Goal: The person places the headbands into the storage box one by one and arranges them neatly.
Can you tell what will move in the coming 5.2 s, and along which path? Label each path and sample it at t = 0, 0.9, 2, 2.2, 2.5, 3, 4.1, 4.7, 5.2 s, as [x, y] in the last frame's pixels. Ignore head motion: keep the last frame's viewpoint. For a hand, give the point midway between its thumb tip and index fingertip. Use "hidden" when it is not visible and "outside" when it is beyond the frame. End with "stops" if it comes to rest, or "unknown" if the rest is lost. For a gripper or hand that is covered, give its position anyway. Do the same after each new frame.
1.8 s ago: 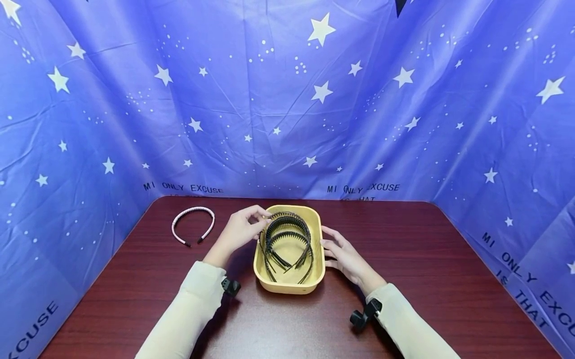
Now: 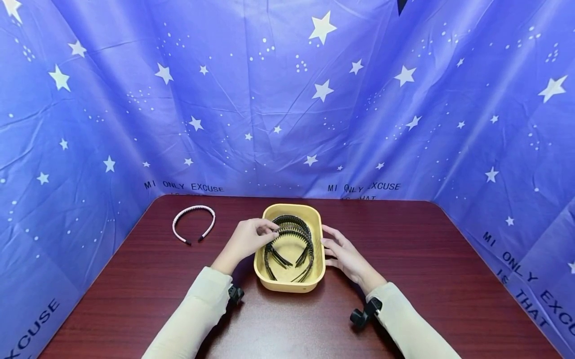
left hand: [282, 233] [281, 235] [270, 220] [263, 214] [251, 209] [232, 208] [182, 209] [177, 214] [178, 219]

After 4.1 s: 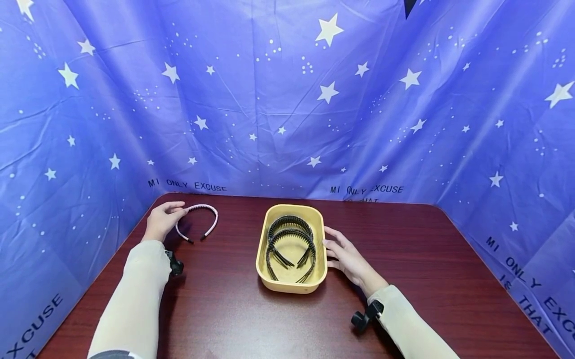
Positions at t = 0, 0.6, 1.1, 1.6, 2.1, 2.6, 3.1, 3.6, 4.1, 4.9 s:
pale pink headband: [197, 222] [197, 222] [197, 222] [197, 222] [197, 225] [197, 225] [199, 225] [203, 219] [210, 212] [227, 208]
left hand: [186, 208] [180, 213] [182, 218] [180, 221] [179, 223] [181, 224] [183, 223] [187, 211] [195, 203] [211, 196]

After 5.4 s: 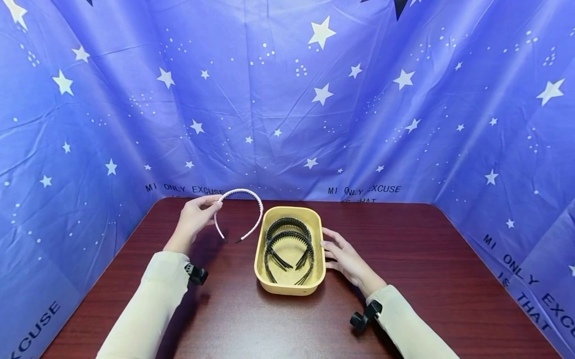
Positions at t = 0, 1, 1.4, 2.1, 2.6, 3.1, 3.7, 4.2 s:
pale pink headband: [239, 214] [275, 229] [284, 238] [291, 252] [290, 256] stops
left hand: [224, 201] [262, 212] [272, 218] [281, 232] [282, 236] stops

